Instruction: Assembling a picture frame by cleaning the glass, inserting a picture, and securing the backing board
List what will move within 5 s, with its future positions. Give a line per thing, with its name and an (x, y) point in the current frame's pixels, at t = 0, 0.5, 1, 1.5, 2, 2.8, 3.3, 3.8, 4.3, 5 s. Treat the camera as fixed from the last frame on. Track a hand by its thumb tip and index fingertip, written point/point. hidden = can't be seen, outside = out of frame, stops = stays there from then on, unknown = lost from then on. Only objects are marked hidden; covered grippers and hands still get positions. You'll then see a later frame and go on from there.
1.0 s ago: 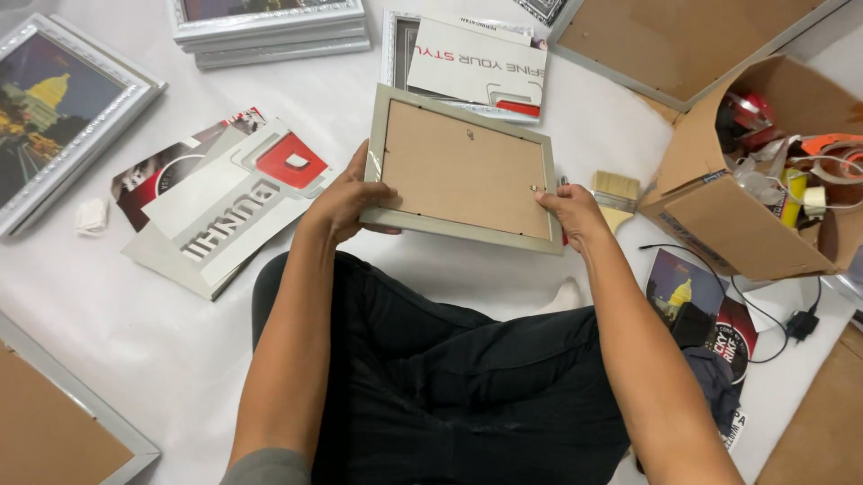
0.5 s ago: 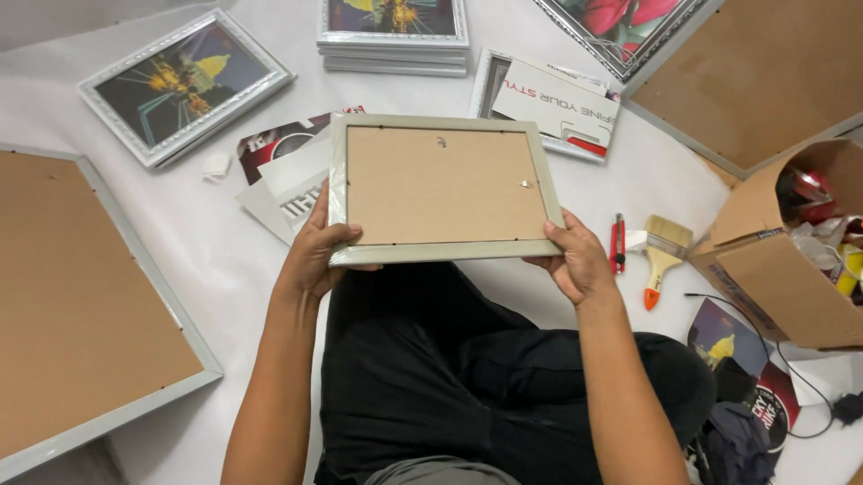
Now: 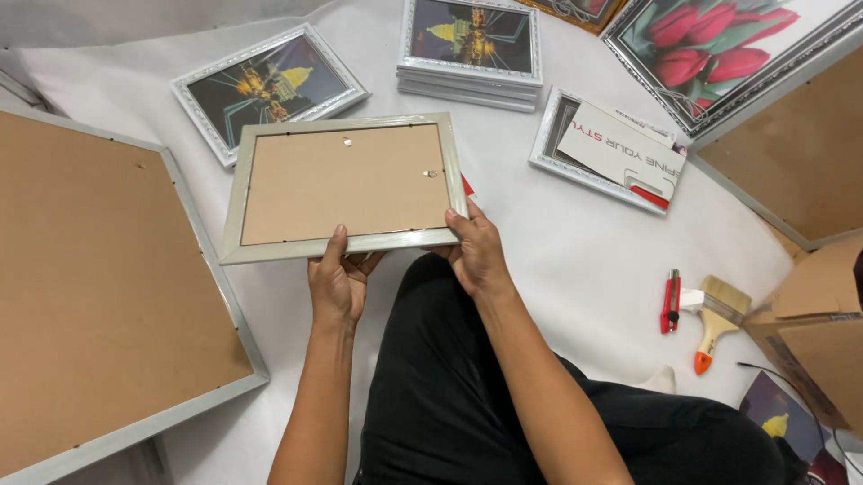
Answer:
beige picture frame with brown backing board: (345, 185) (264, 122) (259, 100) (235, 100) (244, 101) (281, 88) stops
white 'Define Your Style' printed sheets: (622, 152) (622, 152) (622, 152) (622, 152) (622, 152) (622, 152) (622, 152) (622, 152) (622, 152) (568, 124)
left hand: (339, 229)/(336, 217) (274, 148)/(268, 151) (268, 115)/(258, 124) (258, 111)/(250, 119) (258, 107)/(267, 127) (470, 105)/(461, 101) (553, 167)/(545, 165) (559, 186)/(545, 180) (563, 202)/(550, 189) (562, 207)/(550, 200)
right hand: (451, 211)/(456, 190) (359, 226)/(362, 228) (356, 238)/(359, 249) (352, 241)/(357, 254) (357, 244)/(363, 253) (492, 230)/(488, 233) (683, 236)/(670, 236) (623, 244)/(616, 248) (646, 202)/(659, 190) (594, 171)/(583, 163)

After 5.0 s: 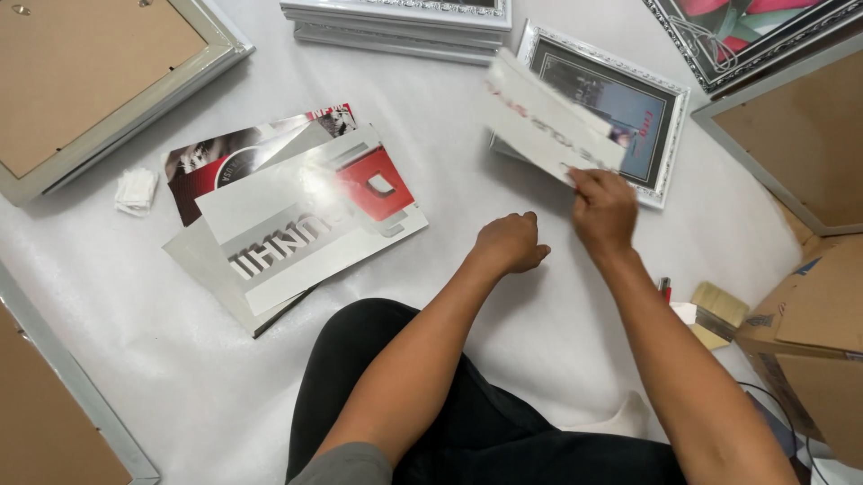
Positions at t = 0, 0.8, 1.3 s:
white 'Define Your Style' printed sheets: (553, 121) (306, 250) (306, 250)
left hand: (539, 250)/(524, 232) (541, 272)/(520, 248) (604, 334)/(592, 296)
right hand: (582, 187)/(570, 176) (430, 302)/(432, 257) outside/(767, 453)

